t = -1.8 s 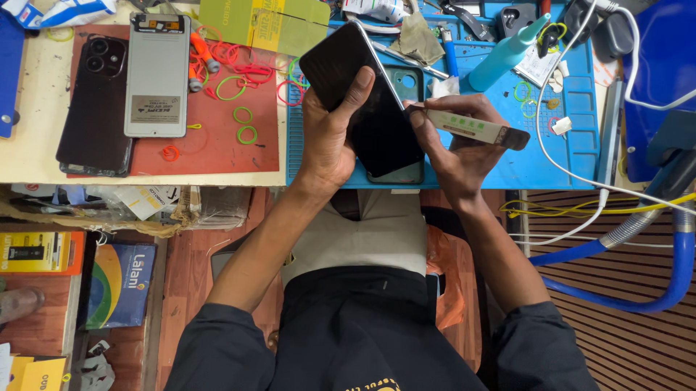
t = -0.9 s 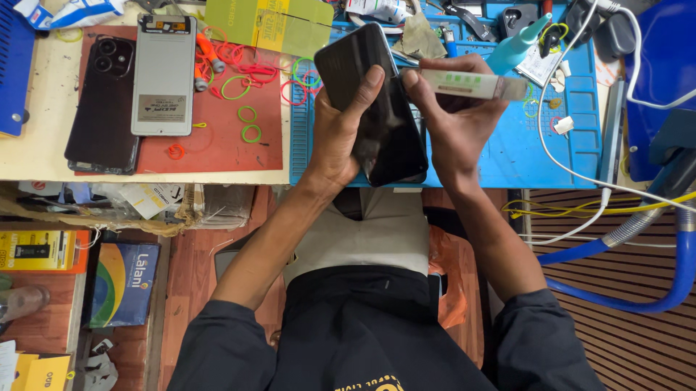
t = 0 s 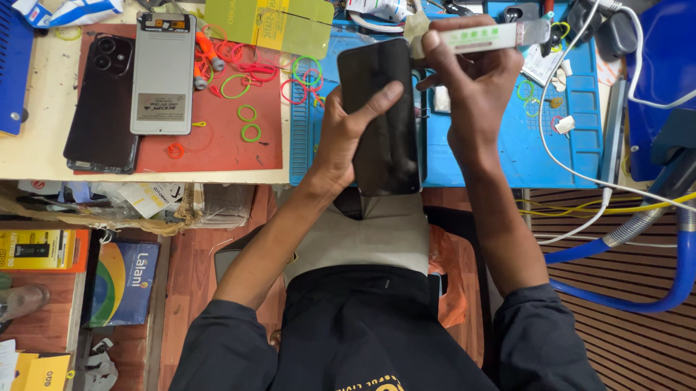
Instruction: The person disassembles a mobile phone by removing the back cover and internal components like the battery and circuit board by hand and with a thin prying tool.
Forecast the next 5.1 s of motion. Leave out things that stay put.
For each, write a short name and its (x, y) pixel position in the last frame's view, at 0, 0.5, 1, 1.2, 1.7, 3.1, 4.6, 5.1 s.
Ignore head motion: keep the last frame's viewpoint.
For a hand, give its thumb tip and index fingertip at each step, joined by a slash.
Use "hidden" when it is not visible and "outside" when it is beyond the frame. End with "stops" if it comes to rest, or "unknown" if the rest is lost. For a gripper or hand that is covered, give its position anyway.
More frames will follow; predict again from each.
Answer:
smartphone body with screen and battery: (380, 117) (376, 101) (380, 104) (377, 102) (377, 104) (394, 54) (384, 97) (375, 78)
thin prying tool with white and green label: (483, 38) (448, 91) stops
left hand: (395, 94)/(396, 76) (369, 88)/(367, 63) (388, 86)/(371, 54) (379, 87)/(362, 52) (368, 71)/(378, 49) (329, 66)/(329, 41) (336, 37)/(405, 46) (376, 41)/(348, 3)
right hand: (432, 41)/(434, 34) (439, 106)/(455, 77) (411, 69)/(421, 74) (424, 65)/(426, 72) (435, 55)/(437, 29) (442, 79)/(424, 51) (445, 58)/(434, 91) (409, 105)/(401, 87)

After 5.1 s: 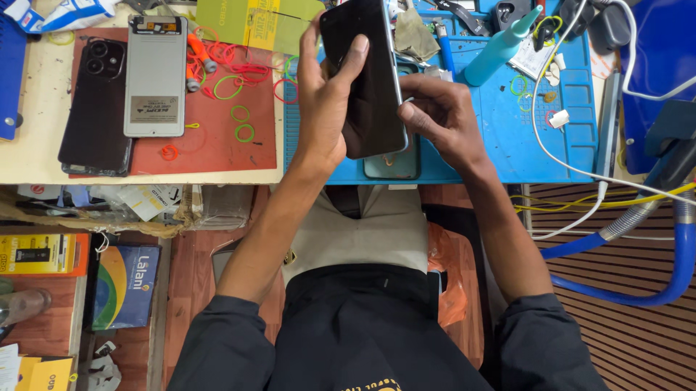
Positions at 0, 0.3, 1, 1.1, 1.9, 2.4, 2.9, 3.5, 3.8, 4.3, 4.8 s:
smartphone body with screen and battery: (364, 78) (354, 77) (338, 70) (336, 71) (341, 74) (322, 77) (312, 86) (325, 97) (335, 101) (339, 104) (339, 106)
pale blue-grey phone back cover: hidden hidden hidden hidden hidden (361, 74) (371, 68) (381, 102) (385, 112) (385, 122) (382, 129)
black motherboard cover plate: hidden hidden hidden hidden hidden (334, 26) (352, 22) (378, 57) (383, 68) (382, 76) (383, 87)
left hand: (363, 42)/(335, 5) (387, 62)/(319, 2) (367, 47)/(288, 13) (367, 46)/(289, 14) (360, 54)/(290, 18) (304, 64)/(305, 23) (279, 58)/(306, 31) (306, 66)/(332, 34) (326, 72)/(352, 52) (339, 75)/(361, 36) (349, 98)/(353, 38)
right hand: (399, 105)/(390, 87) (409, 118)/(386, 94) (409, 116)/(408, 127) (407, 117)/(407, 130) (411, 120)/(386, 86) (401, 121)/(390, 88) (414, 101)/(407, 95) (411, 84)/(406, 54) (391, 98)/(394, 56) (392, 99)/(396, 64) (402, 107)/(393, 70)

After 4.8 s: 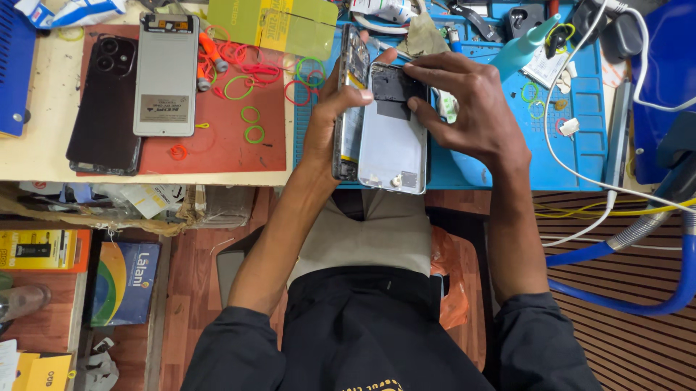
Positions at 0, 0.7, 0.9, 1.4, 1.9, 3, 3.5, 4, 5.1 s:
smartphone body with screen and battery: (350, 103) (347, 101) (340, 99) (337, 98) (340, 99) (299, 88) (326, 86) (307, 91) (350, 77)
pale blue-grey phone back cover: (394, 128) (385, 123) (381, 121) (380, 123) (381, 125) (352, 102) (377, 103) (403, 89) (409, 114)
black motherboard cover plate: (396, 85) (413, 44) (438, 37) (410, 60) (455, 65) (408, 105) hidden hidden hidden
left hand: (362, 96)/(367, 34) (361, 115)/(363, 27) (355, 112)/(354, 25) (357, 105)/(359, 37) (353, 116)/(359, 26) (316, 95)/(297, 13) (344, 93)/(346, 21) (308, 81)/(291, 19) (347, 69)/(366, 29)
right hand: (414, 106)/(407, 68) (443, 58)/(434, 48) (457, 52)/(447, 38) (436, 90)/(431, 78) (484, 59)/(485, 72) (418, 85)/(428, 68) (413, 95)/(401, 94) (428, 89)/(426, 82) (418, 111)/(418, 107)

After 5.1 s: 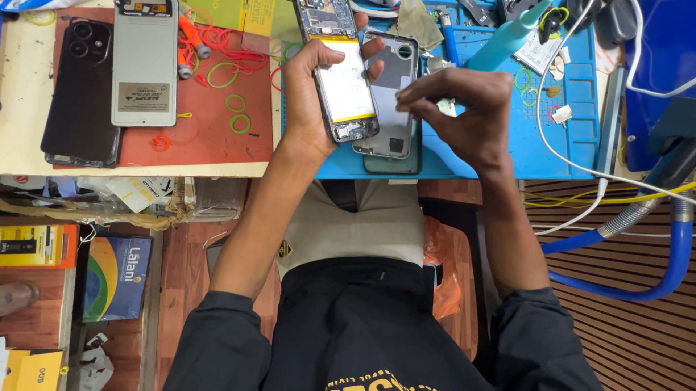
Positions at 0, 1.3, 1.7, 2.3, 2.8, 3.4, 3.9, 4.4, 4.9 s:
smartphone body with screen and battery: (337, 65) (339, 75) (341, 76) (353, 71) (345, 57) (377, 118) (390, 124) (384, 115) (383, 118)
left hand: (334, 56)/(353, 15) (327, 70)/(366, 24) (331, 73)/(374, 42) (349, 74)/(377, 7) (348, 53)/(357, 14) (326, 25)/(419, 47) (386, 66)/(437, 68) (387, 61)/(432, 61) (385, 63)/(427, 74)
right hand: (408, 100)/(407, 95) (410, 93)/(407, 85) (408, 88)/(402, 78) (414, 89)/(401, 76) (390, 125)/(393, 52) (427, 66)/(410, 33) (443, 39)/(431, 17) (419, 63)/(427, 50) (414, 69)/(419, 58)

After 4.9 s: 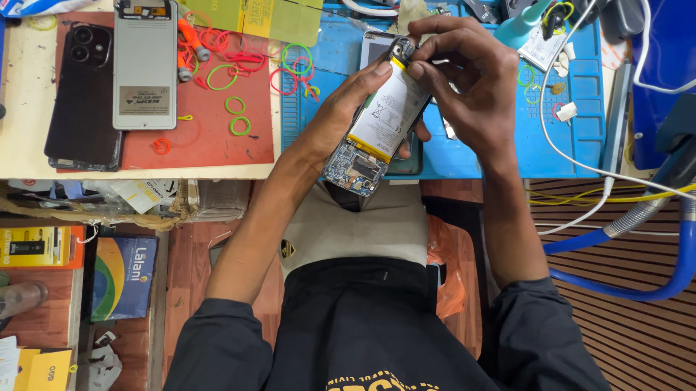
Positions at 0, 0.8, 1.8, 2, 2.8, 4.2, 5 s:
left hand: (382, 59)/(426, 70) (375, 57)/(420, 71) (384, 62)/(421, 77) (382, 62)/(419, 78) (381, 64)/(418, 89) (383, 68)/(418, 91) (358, 51)/(417, 84)
right hand: (413, 66)/(417, 54) (412, 64)/(419, 53) (410, 66)/(423, 51) (412, 67)/(421, 57) (413, 69)/(424, 64) (427, 66)/(428, 64) (418, 61)/(404, 45)

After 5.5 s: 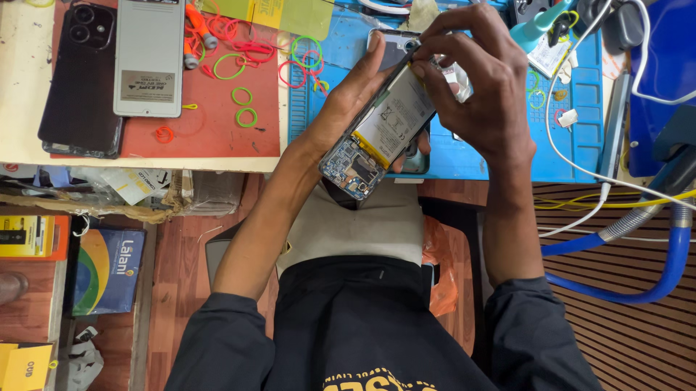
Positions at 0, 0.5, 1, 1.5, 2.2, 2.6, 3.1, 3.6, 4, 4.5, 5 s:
smartphone body with screen and battery: (384, 125) (385, 126) (380, 42) (357, 35) (357, 48) (381, 66) (348, 49) (340, 43) (352, 50) stops
small circuit board: hidden hidden hidden (445, 59) (423, 46) (417, 66) (424, 68) (404, 90) hidden hidden hidden
left hand: (369, 31)/(437, 85) (351, 28)/(445, 84) (263, 52)/(370, 18) (351, 36)/(348, 25) (357, 32)/outside (386, 52)/outside (340, 32)/outside (337, 37)/(305, 9) (353, 40)/(317, 1) (360, 46)/(320, 0) (359, 46)/outside
right hand: (425, 66)/(427, 57) (427, 73)/(415, 45) (467, 40)/(469, 8) (454, 46)/(462, 37) (438, 59)/(442, 29) (440, 64)/(427, 63) (447, 58)/(436, 52) (416, 75)/(411, 68) (398, 93)/(399, 75) (405, 92)/(391, 90) (396, 93)/(399, 81)

